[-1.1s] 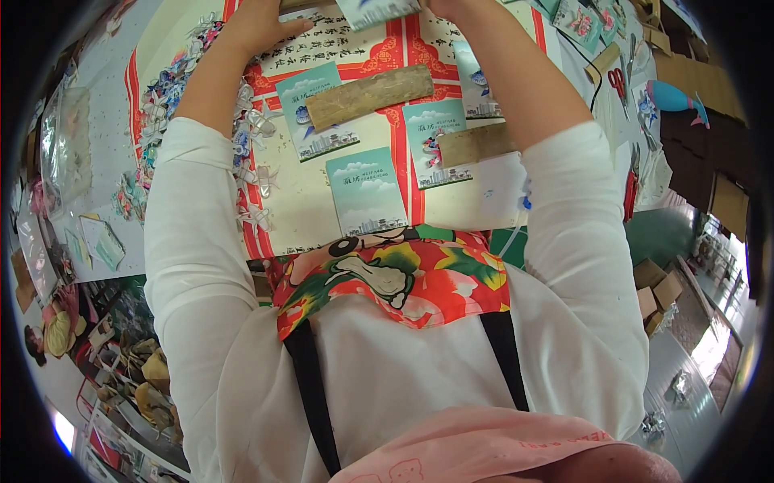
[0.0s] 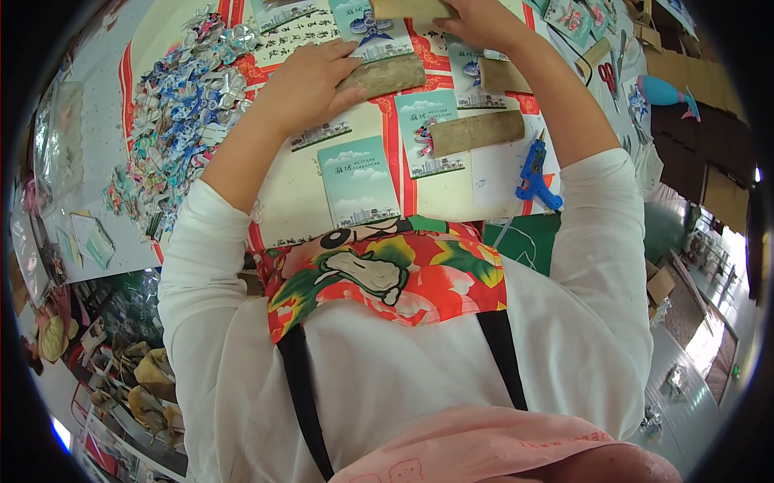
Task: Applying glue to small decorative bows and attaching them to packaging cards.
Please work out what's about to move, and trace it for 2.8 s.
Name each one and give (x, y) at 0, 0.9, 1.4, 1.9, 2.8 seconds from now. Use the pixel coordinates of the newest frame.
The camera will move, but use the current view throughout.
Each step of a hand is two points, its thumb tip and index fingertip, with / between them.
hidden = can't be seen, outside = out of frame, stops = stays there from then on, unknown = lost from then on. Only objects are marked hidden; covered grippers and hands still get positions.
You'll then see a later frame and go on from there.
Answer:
left hand: (360, 84)/(356, 59) (357, 68)/(353, 46) unknown
right hand: (445, 21)/(441, 17) (451, 41)/(452, 32) (449, 37)/(449, 27) (434, 42)/(433, 36) outside

